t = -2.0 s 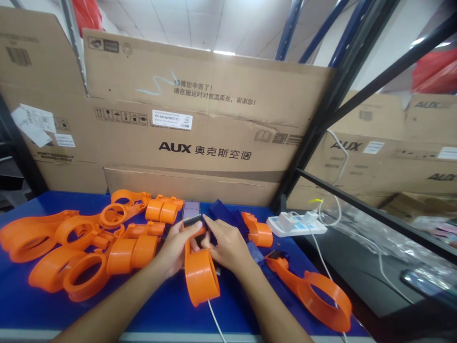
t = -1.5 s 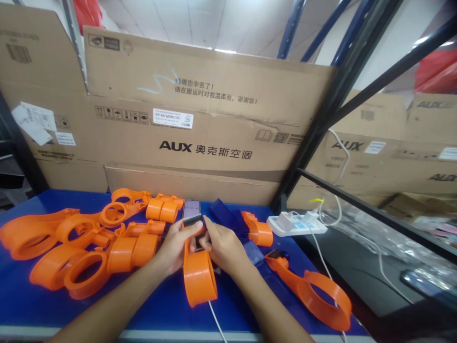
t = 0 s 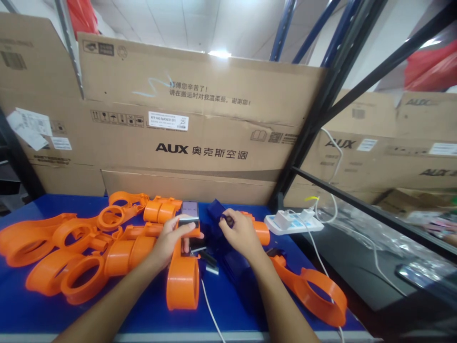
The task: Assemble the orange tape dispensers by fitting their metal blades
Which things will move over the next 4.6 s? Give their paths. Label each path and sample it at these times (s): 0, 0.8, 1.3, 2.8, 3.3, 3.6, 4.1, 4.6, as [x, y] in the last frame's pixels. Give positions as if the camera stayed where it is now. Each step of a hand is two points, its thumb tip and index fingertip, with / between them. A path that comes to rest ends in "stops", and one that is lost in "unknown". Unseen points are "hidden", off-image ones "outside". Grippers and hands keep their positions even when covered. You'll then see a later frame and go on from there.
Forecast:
orange tape dispenser: [183, 269] [181, 271] [171, 259] [189, 265] [190, 265] [185, 257] [164, 246] [174, 247]
metal blade: [189, 222] [195, 227] [206, 218] [203, 221] [201, 220] [208, 215] [206, 247] hidden
left hand: [196, 222]/[196, 221] [192, 216]/[196, 227] [170, 206]/[188, 220] [200, 227]/[202, 221] [198, 225]/[197, 220] [190, 217]/[191, 212] [162, 205]/[176, 219] [174, 209]/[178, 218]
right hand: [223, 219]/[222, 221] [214, 222]/[209, 219] [209, 222]/[207, 215] [211, 222]/[213, 228] [207, 220]/[211, 224] [215, 215]/[219, 218] [200, 252]/[200, 256] [197, 244]/[192, 245]

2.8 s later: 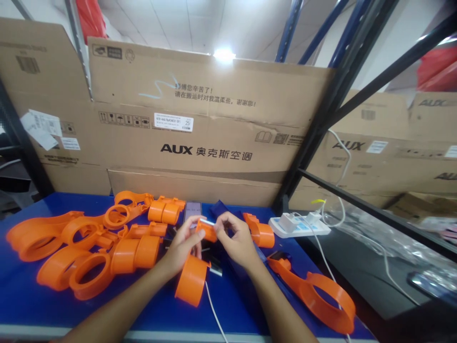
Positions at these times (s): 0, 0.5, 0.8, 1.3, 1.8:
orange tape dispenser: [193, 266] [195, 265] [190, 257] [170, 246] [179, 247]
metal blade: [207, 222] [205, 221] [212, 216] [210, 248] hidden
left hand: [204, 228]/[206, 222] [202, 226]/[201, 221] [195, 218]/[195, 213] [167, 205]/[181, 219] [179, 210]/[182, 219]
right hand: [215, 223]/[218, 230] [211, 221]/[216, 225] [219, 217]/[223, 220] [204, 253]/[204, 257] [201, 245]/[196, 246]

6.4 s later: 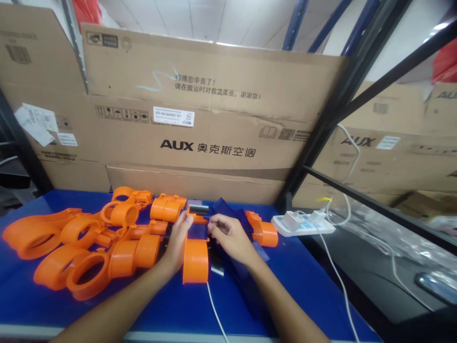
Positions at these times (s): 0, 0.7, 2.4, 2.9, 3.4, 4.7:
orange tape dispenser: [196, 250] [196, 249] hidden [190, 248] [196, 252] [201, 265]
dark blue plastic bag: [236, 263] [236, 263] [226, 241] [240, 247] [236, 246] [238, 225]
right hand: [210, 223]/[209, 228] [209, 229]/[208, 236] [223, 218]/[221, 206] [253, 209]/[250, 202] [239, 209]/[237, 202] [209, 233]/[204, 212]

